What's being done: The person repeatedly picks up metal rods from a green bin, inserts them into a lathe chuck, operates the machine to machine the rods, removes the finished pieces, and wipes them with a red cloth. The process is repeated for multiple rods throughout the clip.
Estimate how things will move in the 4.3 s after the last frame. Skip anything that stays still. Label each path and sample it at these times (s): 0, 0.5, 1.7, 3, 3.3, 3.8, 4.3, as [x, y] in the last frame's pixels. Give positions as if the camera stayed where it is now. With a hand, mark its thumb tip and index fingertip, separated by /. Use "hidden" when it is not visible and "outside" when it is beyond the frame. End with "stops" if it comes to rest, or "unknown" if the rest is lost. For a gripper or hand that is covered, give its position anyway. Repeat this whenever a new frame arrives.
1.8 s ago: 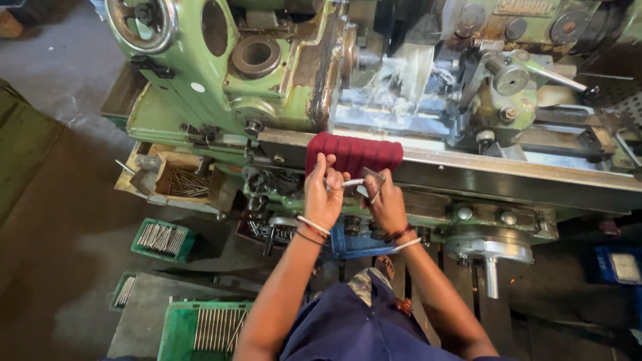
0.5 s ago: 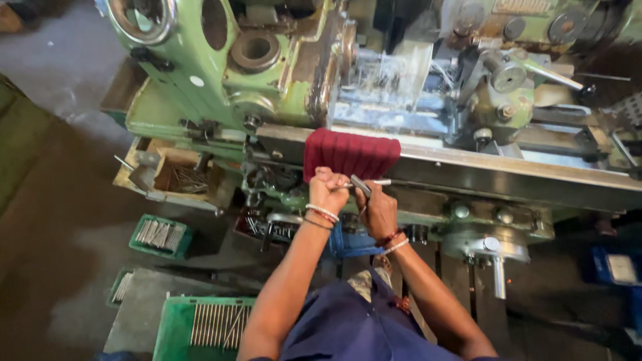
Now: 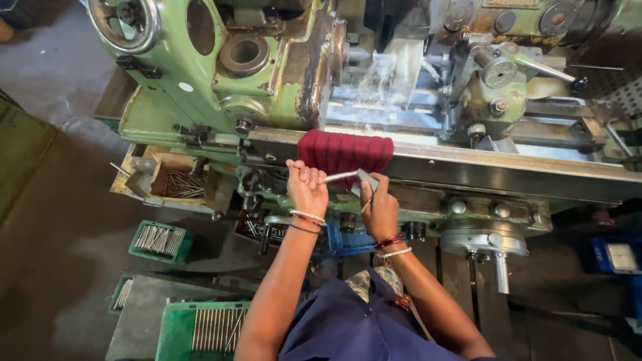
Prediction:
steel rod: [335, 178] [339, 180] [283, 219] [194, 254] [173, 270] [172, 285] [135, 294]
small metal ring clamp (lathe dog): hidden hidden [258, 204] [214, 240] [186, 258] [179, 270] [145, 281]
flat metal gauge: [366, 180] [362, 172] [417, 219] hidden hidden hidden hidden
left hand: [287, 161]/[298, 167] [299, 161]/[309, 170] [250, 196]/[256, 201] [206, 244]/[199, 239] [177, 264]/[167, 262] [193, 269]/[191, 268] [136, 287]/[131, 285]
right hand: [363, 182]/[372, 175] [362, 176]/[369, 170] [412, 211]/[415, 213] [233, 225]/[233, 235] [204, 240]/[206, 253] [163, 264]/[175, 269] [159, 253]/[165, 267]

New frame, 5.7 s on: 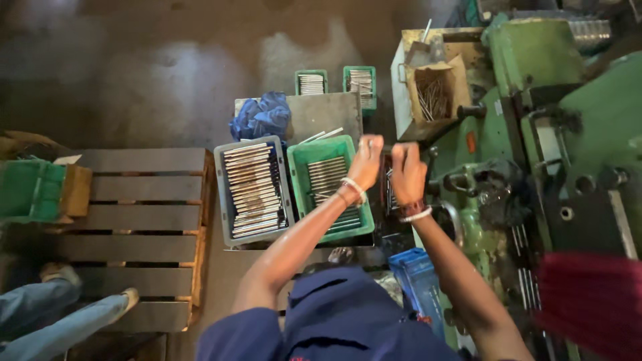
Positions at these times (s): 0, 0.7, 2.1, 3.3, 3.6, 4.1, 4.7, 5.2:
steel rod: hidden hidden hidden [260, 206] [283, 162] [448, 227] [516, 283] [597, 358]
small metal ring clamp (lathe dog): [383, 149] [398, 195] [402, 203] [411, 220] [418, 201] [488, 210] [542, 283] outside
left hand: [377, 137]/[376, 137] [340, 190]/[344, 184] [320, 172]/[314, 177] [263, 209]/[270, 203] [285, 154]/[289, 152] [482, 212]/[494, 207] [538, 280]/[553, 274] [604, 359]/[631, 360]
right hand: [395, 148]/[400, 150] [408, 201]/[412, 203] [412, 211]/[415, 211] [423, 226]/[425, 228] [432, 210]/[433, 209] [500, 233]/[498, 234] [545, 310]/[547, 311] outside

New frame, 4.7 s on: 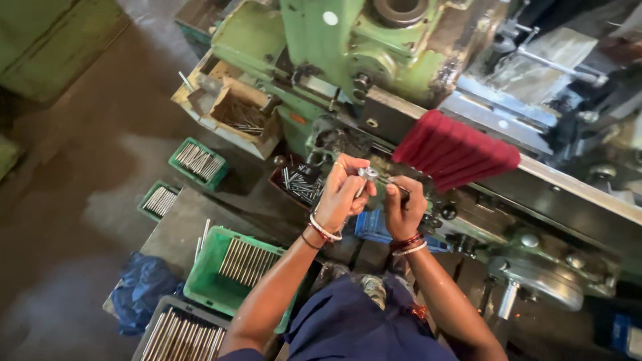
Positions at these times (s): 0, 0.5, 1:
steel rod: [356, 196] [433, 181] [444, 181]
small metal ring clamp (lathe dog): [369, 174] [443, 177] [467, 141]
left hand: [361, 179]/[363, 166] [436, 176]/[441, 162] [470, 136]/[467, 142]
right hand: [391, 185]/[395, 182] [469, 173]/[454, 192] [510, 146]/[503, 147]

